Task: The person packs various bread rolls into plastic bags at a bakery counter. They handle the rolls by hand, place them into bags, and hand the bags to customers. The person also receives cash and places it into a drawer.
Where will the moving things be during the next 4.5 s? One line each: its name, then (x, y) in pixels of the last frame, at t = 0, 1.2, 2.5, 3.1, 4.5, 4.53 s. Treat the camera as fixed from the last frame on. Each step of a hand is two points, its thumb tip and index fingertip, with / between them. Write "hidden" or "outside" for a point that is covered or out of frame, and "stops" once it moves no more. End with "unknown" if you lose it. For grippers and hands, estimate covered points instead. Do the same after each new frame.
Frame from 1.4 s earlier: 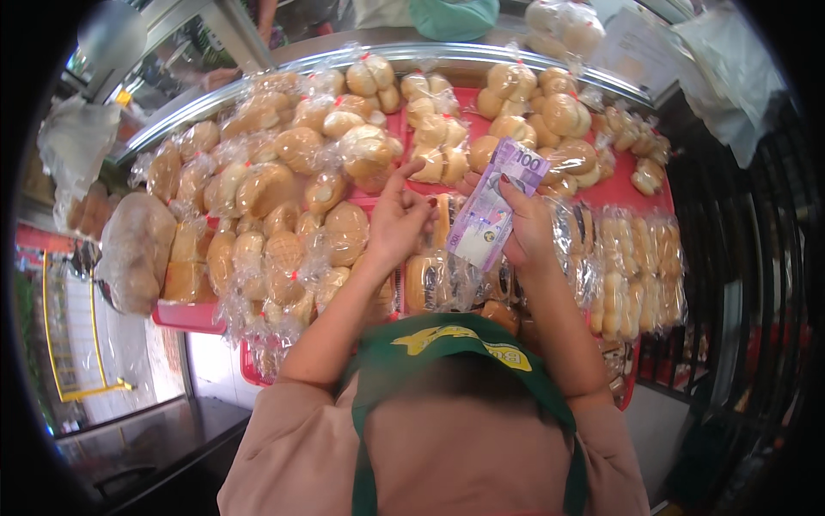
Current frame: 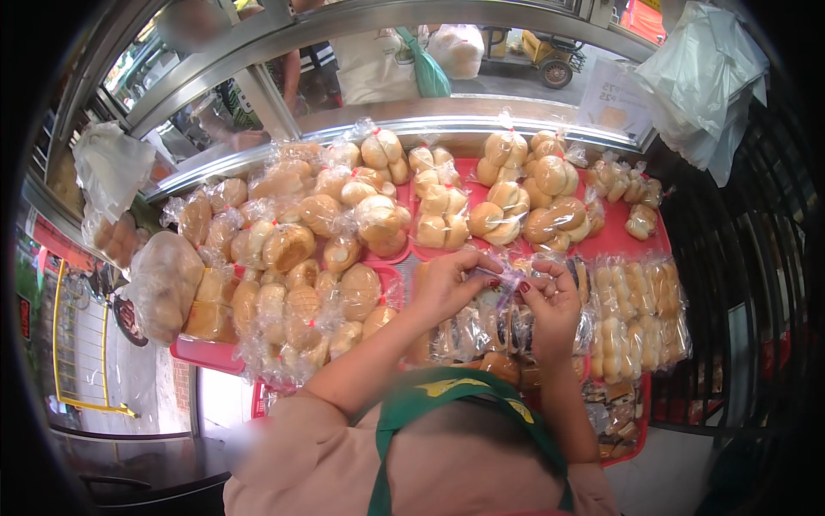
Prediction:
purple 100-peso banknote: (512, 280) (733, 478) (519, 289) (530, 269) (572, 227) (576, 226)
purple 100-peso banknote: hidden (308, 7) (306, 42) (492, 268) (483, 251) (480, 246)
left hand: (490, 285)/(496, 272) (486, 272)/(493, 252) (317, 48)/(309, 52) (491, 290)/(484, 283) (470, 259)/(470, 235) (468, 256)/(470, 235)
right hand: (521, 284)/(533, 264) outside/(764, 424) (502, 300)/(507, 279) (505, 275)/(510, 261) (534, 233)/(540, 221) (538, 232)/(546, 221)

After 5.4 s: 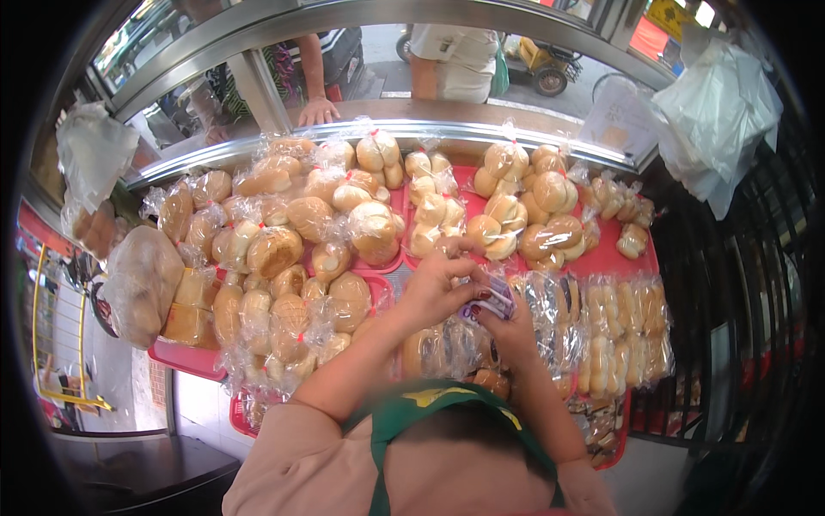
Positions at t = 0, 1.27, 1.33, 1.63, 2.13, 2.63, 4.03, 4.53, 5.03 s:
purple 100-peso banknote: (498, 301) (513, 305) (511, 306) (512, 309) (515, 313) (528, 325) (534, 312) (514, 308) (576, 285)
purple 100-peso banknote: (487, 298) (511, 302) (508, 303) (511, 307) (515, 313) (528, 325) (534, 312) (514, 308) (576, 285)
left hand: (477, 294)/(480, 287) (433, 229)/(444, 217) (452, 241)/(463, 227) (497, 323)/(509, 315) (400, 179)/(402, 168) (423, 31)/outside (421, 58)/(426, 5) (448, 291)/(469, 254) (465, 277)/(469, 274)
right hand: (473, 312)/(474, 277) (500, 315)/(502, 296) (494, 315)/(495, 295) (467, 322)/(463, 306) (505, 316)/(499, 302) (519, 326)/(515, 318) (526, 308)/(519, 302) (506, 311)/(498, 301) (562, 282)/(562, 267)

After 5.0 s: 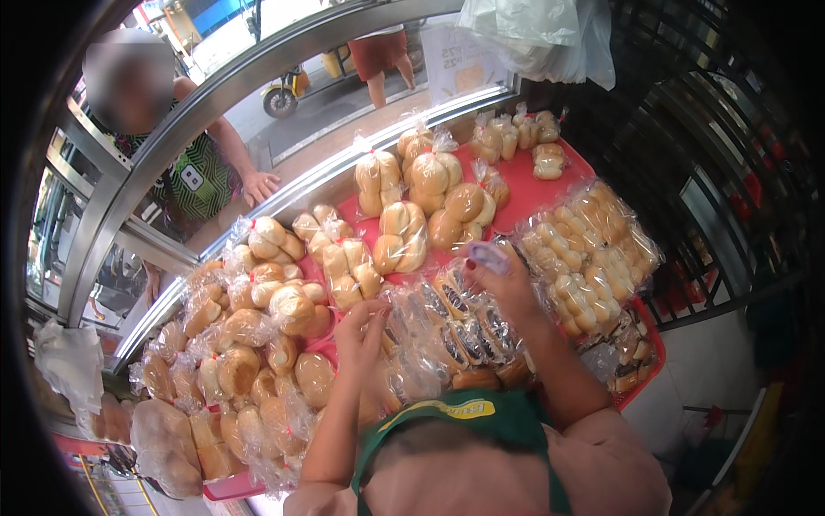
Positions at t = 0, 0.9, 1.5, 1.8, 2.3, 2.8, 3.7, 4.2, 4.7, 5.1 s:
purple 100-peso banknote: (489, 257) (624, 81) (429, 317) (428, 324) (542, 278) (508, 322) (562, 294) (504, 279) (490, 294) (475, 290)
purple 100-peso banknote: (489, 257) (624, 81) (429, 317) (428, 324) (542, 278) (508, 322) (562, 294) (504, 279) hidden hidden
translucent white plastic bag: hidden (591, 45) (481, 249) (445, 278) (342, 327) (395, 293) (419, 298) (409, 294) (397, 308) (384, 311)
left hand: (383, 310)/(386, 305) (403, 335)/(405, 329) (424, 314)/(412, 289) (399, 314)/(395, 301) (215, 283)/(218, 288) (287, 237)/(283, 229) (443, 335)/(445, 291) (446, 334)/(444, 308) (470, 316)/(451, 296) (467, 316)/(448, 306)
right hand: (471, 264)/(464, 248) (607, 71)/(607, 75) (416, 319)/(413, 308) (419, 312)/(402, 292) (524, 308)/(511, 291) (507, 276)/(486, 275) (562, 262)/(554, 261) (486, 294)/(491, 282) (487, 290)/(476, 282) (474, 293)/(462, 284)

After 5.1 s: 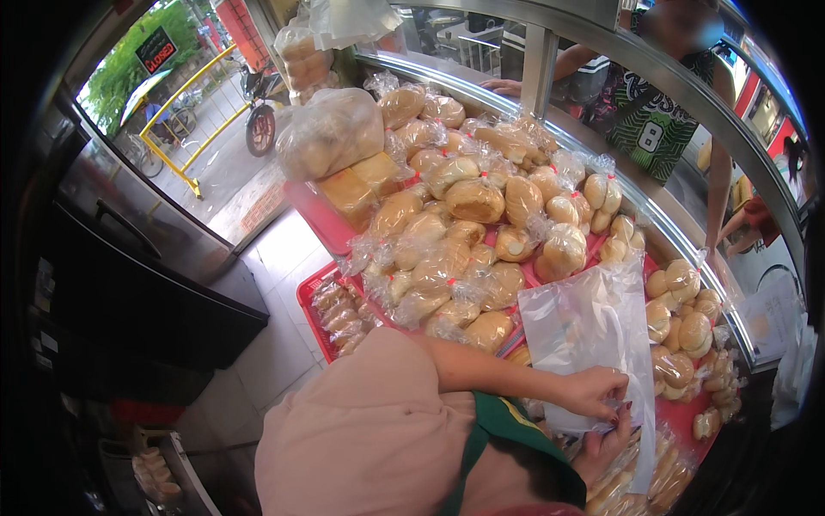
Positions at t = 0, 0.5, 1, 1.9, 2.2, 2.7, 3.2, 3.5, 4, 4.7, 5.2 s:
purple 100-peso banknote: (621, 410) (616, 410) (629, 398) (659, 493) (685, 475) (694, 434) (700, 450) (691, 436) (653, 415) (707, 416) (729, 415)
purple 100-peso banknote: hidden hidden hidden (659, 493) (685, 475) (694, 434) (700, 450) (691, 436) (653, 415) (707, 416) (729, 415)
translucent white plastic bag: (589, 338) (590, 333) (611, 336) (627, 412) (608, 397) (638, 359) (596, 348) (579, 328) (564, 325) (600, 344) (611, 342)
wrapped bread roll: (441, 267) (441, 267) (441, 267) (441, 267) (441, 267) (441, 267) (450, 259) (451, 258) (569, 339) (564, 298) (566, 296)
wrapped bread roll: (418, 240) (418, 240) (418, 240) (418, 240) (418, 240) (418, 240) (418, 240) (418, 240) (418, 240) (418, 240) (434, 224)
left hand: (611, 416)/(614, 397) (607, 405)/(610, 401) (611, 373)/(611, 372) (661, 371)/(658, 362) (617, 305)/(629, 294) (594, 293)/(599, 278) (424, 284)/(448, 263) (442, 259)/(454, 247) (558, 309)/(565, 298) (508, 281)/(523, 251) (437, 234)/(444, 200)
right hand: (621, 411)/(621, 396) (620, 411)/(617, 400) (617, 385)/(624, 381) (660, 466)/(666, 472) (672, 449)/(681, 454) (684, 441)/(697, 426) (682, 438)/(693, 427) (668, 425)/(680, 416) (626, 406)/(639, 393) (658, 446)/(701, 394) (704, 405)/(725, 361)

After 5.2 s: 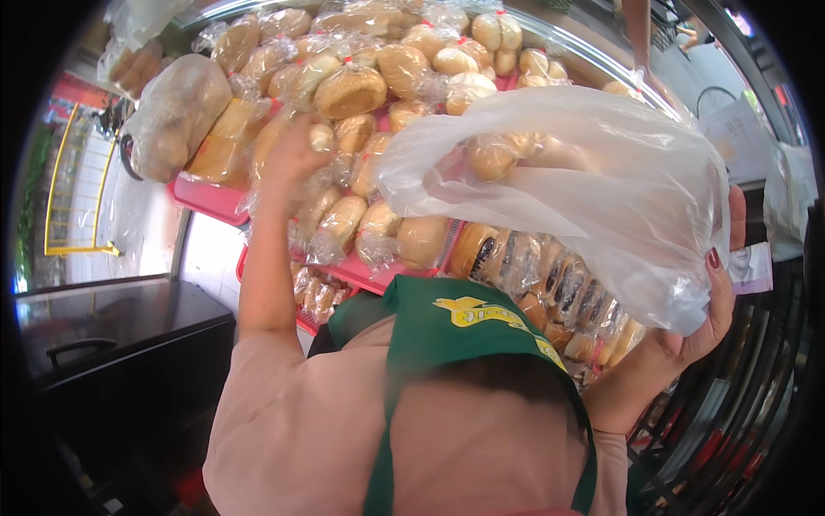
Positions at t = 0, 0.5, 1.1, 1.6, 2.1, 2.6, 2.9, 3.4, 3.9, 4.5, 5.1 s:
purple 100-peso banknote: (750, 268) (765, 291) (751, 305) (778, 268) (754, 346) (779, 399) (744, 340) (735, 370) (737, 354) (731, 334) (737, 374)
purple 100-peso banknote: (750, 268) (765, 291) (751, 305) (778, 268) (754, 346) (779, 399) (744, 340) (735, 370) (737, 354) (731, 334) (737, 374)
translucent white plastic bag: (574, 193) (600, 228) (593, 243) (621, 215) (625, 281) (632, 299) (611, 266) (593, 274) (579, 239) (581, 230) (608, 286)
wrapped bread roll: (494, 155) (498, 185) (502, 220) (538, 197) (532, 209) (527, 229) (524, 242) (516, 212) (511, 195) (531, 197) (578, 210)
wrapped bread roll: (313, 139) (510, 145) (559, 230) (601, 209) (587, 227) (574, 244) (566, 253) (552, 236) (542, 226) (568, 232) (610, 222)
wrapped bread roll: (271, 144) (271, 144) (277, 141) (265, 119) (561, 202) (568, 228) (598, 192) (559, 272) (564, 257) (592, 268) (580, 320)
wrapped bread roll: (414, 169) (414, 169) (414, 169) (414, 169) (414, 169) (414, 169) (414, 169) (414, 169) (414, 169) (491, 202) (638, 285)
left hand: (322, 148)/(314, 110) (560, 206)/(591, 215) (294, 139)/(265, 108) (220, 120)/(278, 76) (568, 266)/(603, 215) (554, 225)/(576, 189) (604, 217)/(602, 180) (530, 283)/(568, 246) (359, 127)/(357, 103) (447, 190)/(447, 169) (602, 310)/(634, 264)
right hand: (720, 257)/(725, 198) (720, 321)/(736, 301) (727, 311)/(733, 269) (744, 273)/(750, 195) (731, 347)/(740, 268) (736, 389)/(771, 287) (694, 352)/(727, 299) (680, 419)/(731, 346) (681, 392)/(728, 325) (702, 324)/(723, 279) (706, 379)/(732, 347)

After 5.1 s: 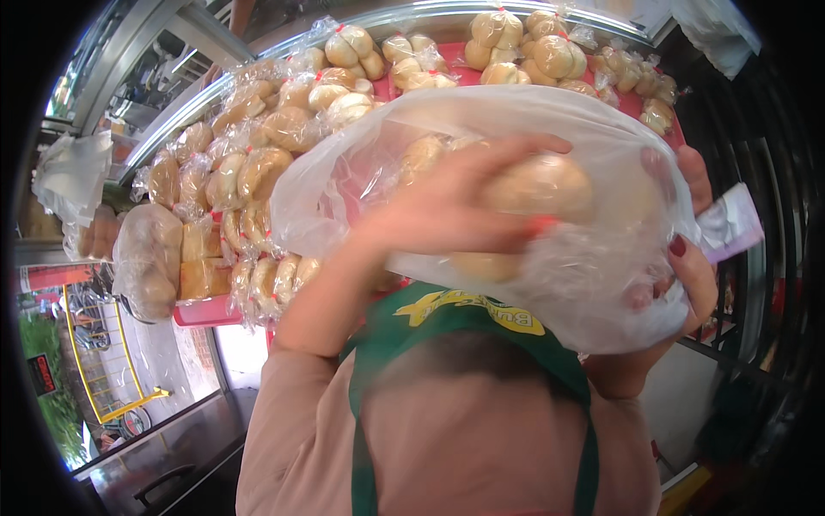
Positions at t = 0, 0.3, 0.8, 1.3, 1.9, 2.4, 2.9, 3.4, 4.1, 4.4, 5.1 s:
purple 100-peso banknote: (730, 223) (722, 209) (730, 179) (729, 185) (722, 196) (717, 206) (748, 241) (745, 218) (749, 240) (739, 222) (744, 211)
purple 100-peso banknote: (730, 223) (722, 209) (730, 179) (729, 185) (722, 196) (717, 206) (748, 241) (745, 218) (749, 240) (739, 222) (744, 211)
translucent white plastic bag: (496, 213) (502, 213) (513, 210) (511, 207) (511, 213) (577, 196) (563, 225) (549, 216) (550, 237) (552, 234) (543, 228)
wrapped bread roll: (423, 163) (404, 199) (417, 209) (426, 216) (426, 219) (431, 215) (436, 210) (443, 204) hidden hidden (442, 207)
wrapped bread roll: (467, 151) (445, 186) (464, 196) (464, 198) (463, 199) (468, 196) (474, 192) (480, 188) (483, 191) (488, 216) (480, 214)
wrapped bread roll: (487, 262) (481, 194) (495, 200) (499, 207) (499, 210) (504, 205) (510, 199) (517, 193) (529, 198) (521, 229) (517, 225)
wrapped bread roll: (538, 191) (536, 218) (524, 219) (532, 218) (533, 223) (554, 201) (590, 236) (587, 221) (583, 247) (582, 257) (579, 252)
wrapped bread roll: (350, 249) (350, 249) (350, 249) (238, 208) (99, 156) (520, 140) (541, 181) (553, 209) (559, 232) (552, 247) (547, 247)
wrapped bread roll: (342, 262) (342, 262) (342, 262) (342, 262) (342, 262) (342, 262) (342, 262) (342, 262) (342, 262) (342, 248) (343, 209)
left hand: (509, 239)/(540, 170) (556, 233)/(563, 217) (362, 275)/(346, 244) (410, 247)/(407, 208) (60, 172)/(65, 142) (551, 127)/(531, 87) (563, 226)/(566, 199) (487, 167)/(488, 140) (547, 263)/(572, 226) (412, 240)/(431, 194) (333, 219)/(316, 187)
right hand: (688, 250)/(704, 193) (670, 299)/(696, 189) (708, 224)/(704, 157) (705, 197)/(696, 146) (702, 210)/(691, 161) (697, 211)/(680, 165) (726, 240)/(719, 192) (716, 218)/(702, 198) (724, 252)/(716, 233) (727, 237)/(709, 207) (726, 230)/(706, 208)

